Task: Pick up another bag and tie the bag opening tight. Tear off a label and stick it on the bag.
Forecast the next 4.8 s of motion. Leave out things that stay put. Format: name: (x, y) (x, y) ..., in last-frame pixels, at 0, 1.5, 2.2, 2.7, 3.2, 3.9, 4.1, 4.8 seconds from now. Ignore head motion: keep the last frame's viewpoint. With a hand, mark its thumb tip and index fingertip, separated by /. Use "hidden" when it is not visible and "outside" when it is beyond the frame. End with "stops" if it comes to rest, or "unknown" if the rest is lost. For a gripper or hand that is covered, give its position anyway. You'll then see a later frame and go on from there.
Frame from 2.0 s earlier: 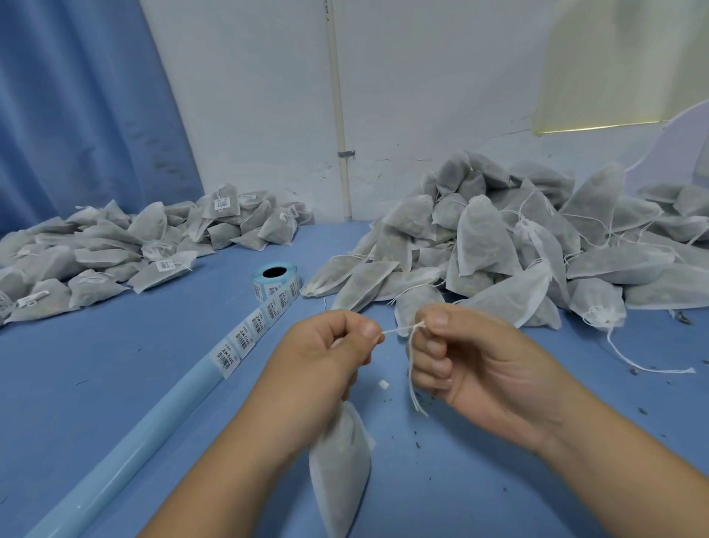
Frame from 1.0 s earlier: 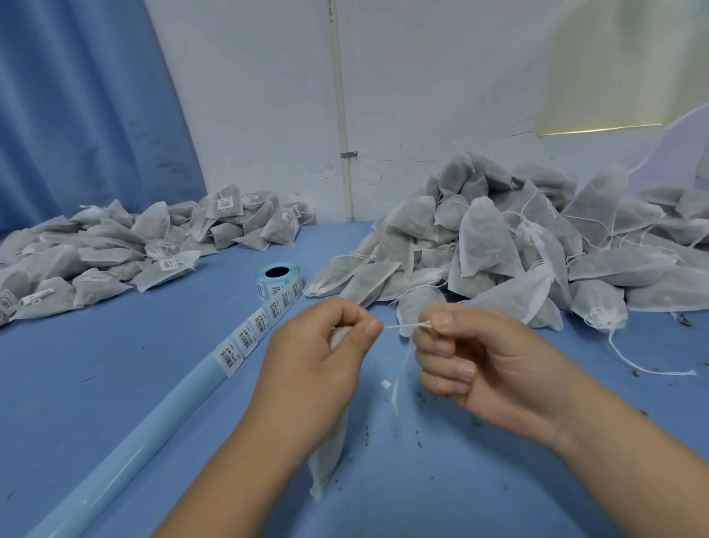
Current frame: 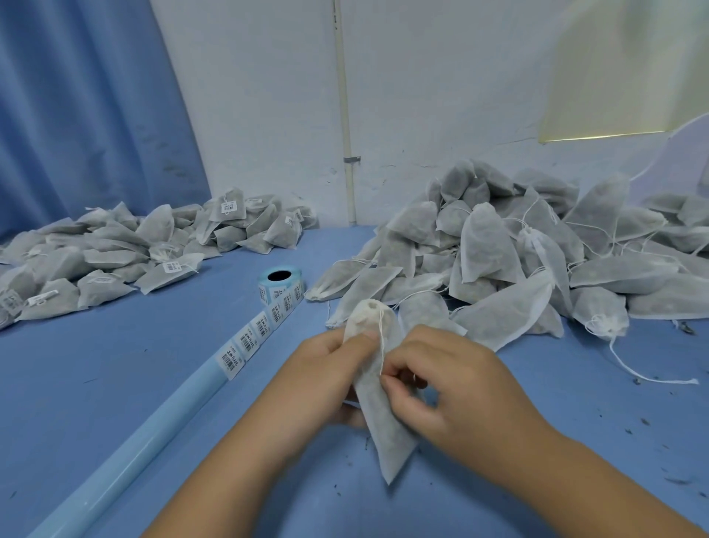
white mesh drawstring bag: (379, 388) (213, 344) (222, 353) (219, 345) (328, 351) (354, 383) (353, 384) (361, 385)
white barcode label: (230, 359) hidden hidden (228, 352) (353, 334) (313, 359) (308, 363) (316, 360)
left hand: (377, 329)/(395, 360) (163, 344)/(174, 340) (178, 353)/(199, 349) (171, 341)/(192, 334) (273, 340)/(287, 337) (328, 366)/(335, 357) (335, 365)/(339, 364) (323, 370)/(341, 357)
right hand: (388, 377)/(395, 385) (218, 352)/(228, 351) (212, 361)/(222, 368) (264, 352)/(259, 362) (390, 339)/(383, 330) (348, 378)/(332, 346) (344, 386)/(328, 359) (342, 368)/(324, 344)

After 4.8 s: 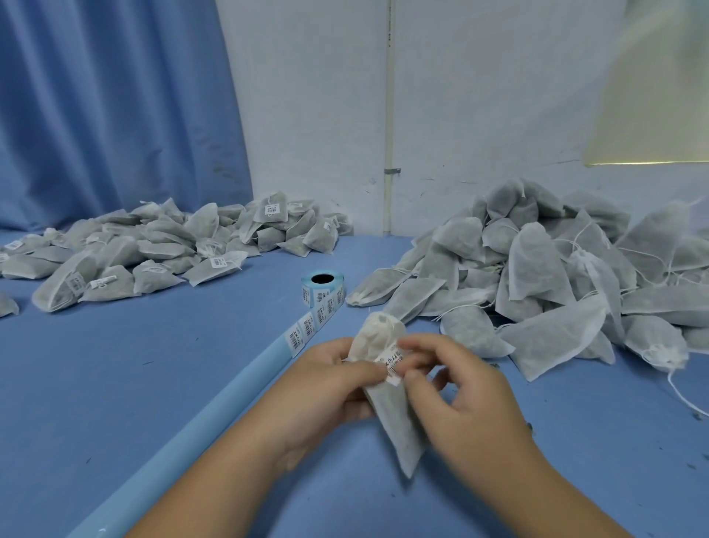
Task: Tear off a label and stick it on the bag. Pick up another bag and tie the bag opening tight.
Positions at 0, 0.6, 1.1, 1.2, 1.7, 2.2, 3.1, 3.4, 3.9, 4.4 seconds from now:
white mesh drawstring bag: (391, 394) (419, 419) (418, 422) (410, 422) (397, 423) (374, 365) (247, 253) stops
white mesh drawstring bag: (474, 332) (474, 332) (474, 332) (474, 332) (474, 332) (474, 332) (474, 332) (474, 332) (470, 330) (456, 341)
white barcode label: (391, 362) (411, 384) (418, 387) (410, 385) (403, 375) (361, 326) hidden hidden hidden hidden
left hand: (381, 373)/(398, 362) (415, 398)/(419, 391) (421, 385)/(420, 391) (418, 380)/(419, 389) (409, 353)/(423, 363) (361, 330)/(374, 336) (229, 293)/(251, 298) (288, 298)/(301, 306) (429, 326)/(439, 337) (431, 334)/(423, 337)
right hand: (403, 372)/(391, 347) (406, 365)/(409, 380) (401, 355)/(435, 394) (401, 352)/(433, 390) (405, 361)/(386, 365) (377, 362)/(373, 377) (254, 249)/(253, 253) (342, 312)/(333, 314) (472, 339)/(480, 310) (463, 362)/(465, 349)

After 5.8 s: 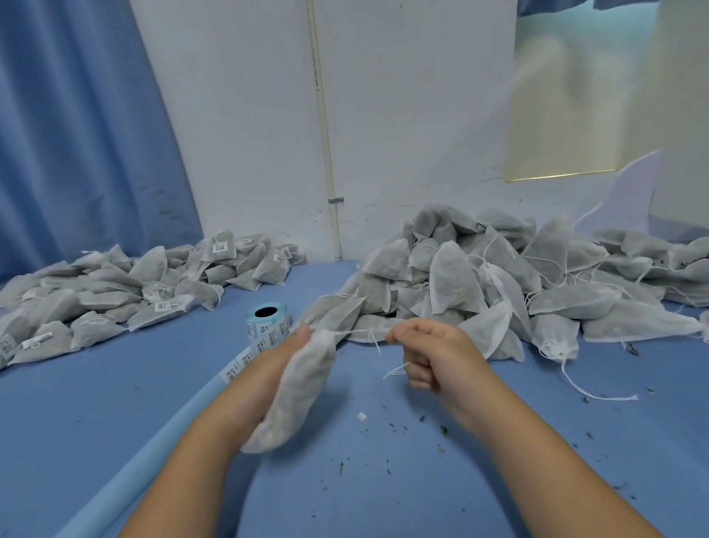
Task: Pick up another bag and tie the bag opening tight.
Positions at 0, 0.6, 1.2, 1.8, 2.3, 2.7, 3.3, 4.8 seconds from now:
white mesh drawstring bag: (297, 390) (276, 413) (262, 419) (243, 417) (321, 415) (323, 429) (327, 454) (330, 471)
left hand: (314, 328)/(327, 357) (380, 373)/(383, 389) (370, 365)/(379, 380) (364, 376)/(354, 409) (352, 339)/(366, 351) (366, 367)/(360, 395) (325, 341)/(320, 361) (372, 354)/(375, 372)
right hand: (392, 332)/(387, 344) (393, 341)/(398, 350) (355, 356)/(342, 358) (367, 383)/(370, 400) (353, 359)/(349, 379) (375, 351)/(377, 362) (378, 336)/(372, 335) (380, 373)/(380, 383)

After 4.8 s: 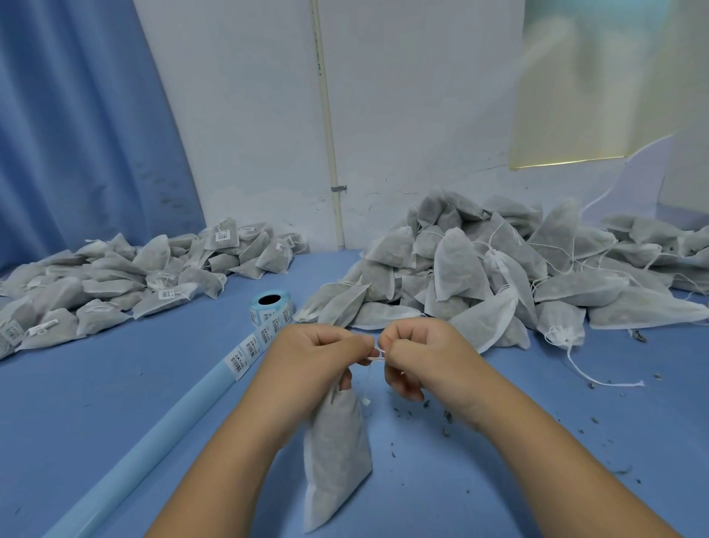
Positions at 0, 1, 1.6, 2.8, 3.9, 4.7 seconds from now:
white mesh drawstring bag: (336, 453) (328, 453) (329, 461) (330, 447) (320, 459) (328, 389)
left hand: (376, 337)/(379, 356) (364, 324)/(368, 343) (375, 340)/(373, 355) (358, 326)/(367, 351) (368, 334)/(373, 350) (326, 319)/(345, 348)
right hand: (385, 356)/(385, 366) (368, 336)/(358, 332) (373, 338)/(368, 355) (359, 336)/(369, 343) (401, 323)/(400, 339) (346, 384)/(351, 393)

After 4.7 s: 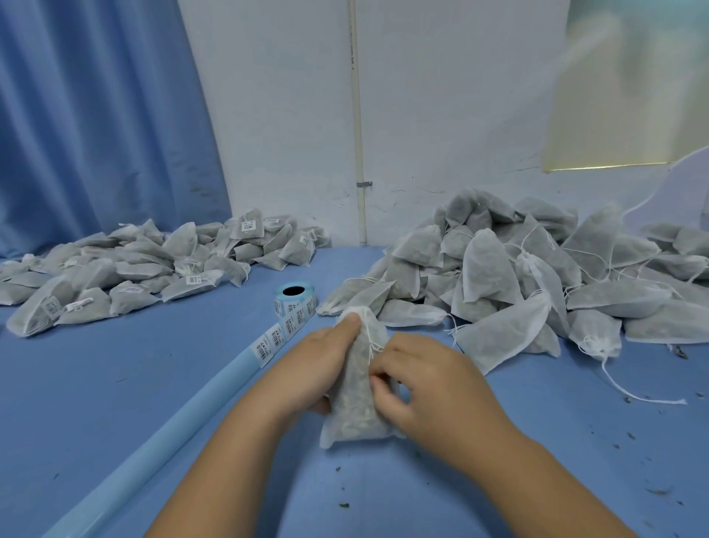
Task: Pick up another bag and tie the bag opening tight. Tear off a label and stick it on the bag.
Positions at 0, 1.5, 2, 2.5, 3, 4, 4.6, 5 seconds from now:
white mesh drawstring bag: (357, 383) (253, 355) (265, 365) (348, 383) (346, 391) (339, 389) (373, 398) (354, 356)
white barcode label: (263, 349) hidden (286, 335) (377, 330) (347, 356) (334, 366) (367, 369) (347, 326)
left hand: (357, 312)/(372, 342) (221, 326)/(234, 339) (227, 329)/(240, 336) (313, 345)/(325, 337) (336, 344)/(338, 342) (327, 350)/(340, 345) (334, 342)/(348, 350) (286, 301)/(305, 322)
right hand: (376, 378)/(380, 388) (251, 347)/(259, 352) (282, 349)/(276, 355) (378, 325)/(373, 317) (343, 363)/(331, 340) (330, 378)/(300, 343) (330, 347)/(337, 358) (269, 360)/(277, 345)

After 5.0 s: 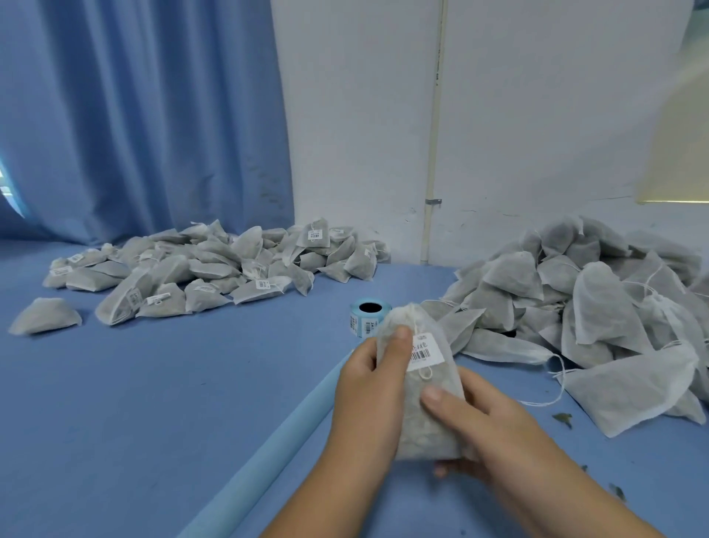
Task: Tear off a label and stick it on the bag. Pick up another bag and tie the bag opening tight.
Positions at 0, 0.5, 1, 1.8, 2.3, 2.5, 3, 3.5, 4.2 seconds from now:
white mesh drawstring bag: (422, 384) (281, 188) (274, 246) stops
white mesh drawstring bag: (629, 387) (629, 387) (629, 387) (587, 397) (530, 387) (513, 412) (516, 413) (523, 404) (538, 470)
white barcode label: (423, 352) (346, 293) (282, 244) stops
left hand: (406, 326)/(422, 351) (277, 319)/(309, 317) (366, 336)/(380, 339) (507, 386)/(528, 386) (575, 399)/(550, 366) (531, 397)/(541, 409) (515, 416)/(540, 424) (530, 408)/(569, 391) (578, 376)/(590, 377)
right hand: (408, 395)/(401, 375) (315, 222)/(324, 219) (405, 341)/(392, 339) (616, 378)/(611, 363) (561, 407)/(573, 323) (578, 388)/(597, 318) (555, 398)/(561, 389) (566, 405)/(593, 423) (568, 389)/(603, 415)

